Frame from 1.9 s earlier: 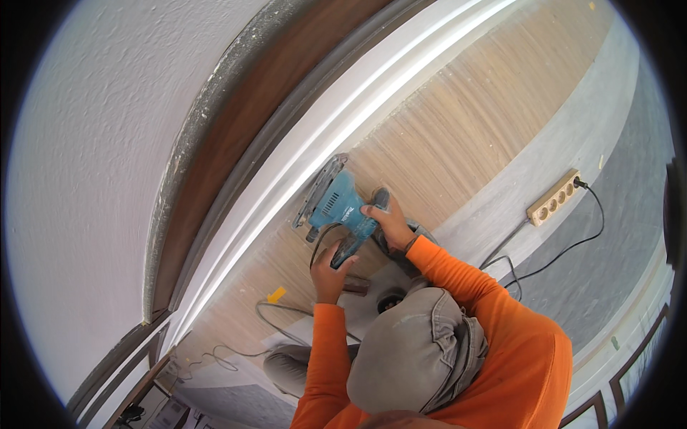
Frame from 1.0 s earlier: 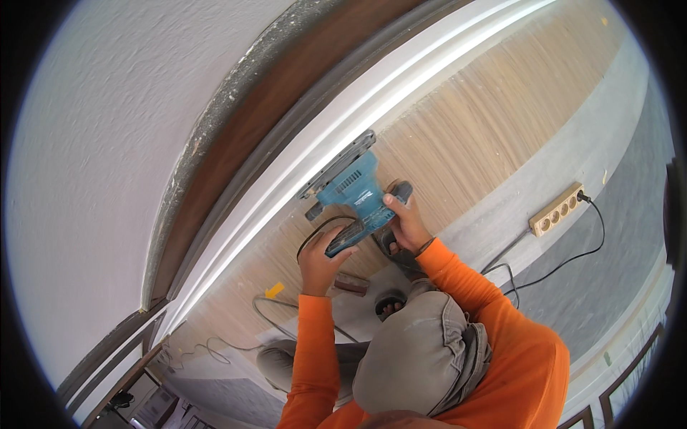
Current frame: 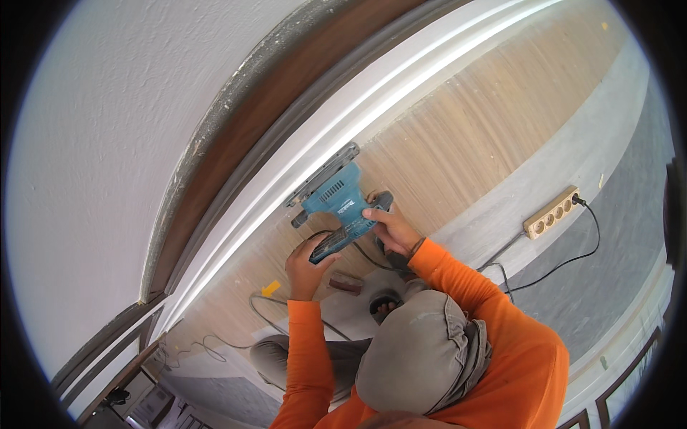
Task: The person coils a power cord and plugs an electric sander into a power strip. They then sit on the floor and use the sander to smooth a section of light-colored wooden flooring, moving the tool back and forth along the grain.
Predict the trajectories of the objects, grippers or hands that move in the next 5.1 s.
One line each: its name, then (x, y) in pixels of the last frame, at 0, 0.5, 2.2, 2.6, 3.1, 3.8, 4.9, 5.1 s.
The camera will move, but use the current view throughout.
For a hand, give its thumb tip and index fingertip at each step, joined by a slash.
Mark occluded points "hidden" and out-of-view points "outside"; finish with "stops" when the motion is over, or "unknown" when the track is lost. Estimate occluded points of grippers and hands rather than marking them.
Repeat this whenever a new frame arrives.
blue electric sander: (337, 195) (342, 191) (366, 169) (382, 153) (383, 160) (405, 157) (391, 157) (398, 155)
left hand: (342, 253)/(327, 236) (343, 251)/(328, 233) (366, 227)/(351, 210) (384, 211)/(366, 194) (379, 221)/(362, 202) (392, 220)/(380, 197) (386, 212)/(375, 190) (388, 211)/(378, 190)
right hand: (366, 211)/(369, 198) (368, 201)/(370, 194) (391, 176)/(395, 173) (410, 161)/(412, 159) (411, 169)/(410, 167) (436, 167)/(430, 167) (419, 164)/(416, 162) (424, 164)/(417, 161)

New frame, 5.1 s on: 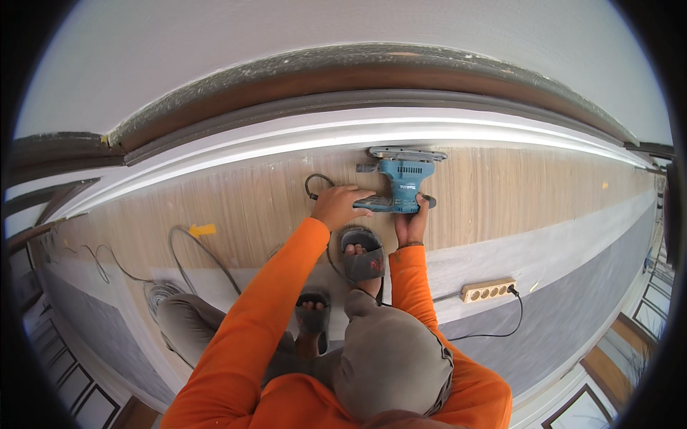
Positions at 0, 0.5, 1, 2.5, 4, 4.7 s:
blue electric sander: (406, 176) (407, 177) (405, 175) (503, 188) (412, 186) (418, 178)
left hand: (372, 217)/(372, 193) (370, 218)/(370, 192) (370, 216)/(370, 193) (482, 270)/(465, 206) (400, 209)/(390, 191) (403, 201)/(396, 185)
right hand: (420, 196)/(414, 191) (419, 196)/(416, 193) (420, 194)/(413, 189) (448, 246)/(467, 224) (422, 215)/(423, 199) (423, 210)/(428, 193)

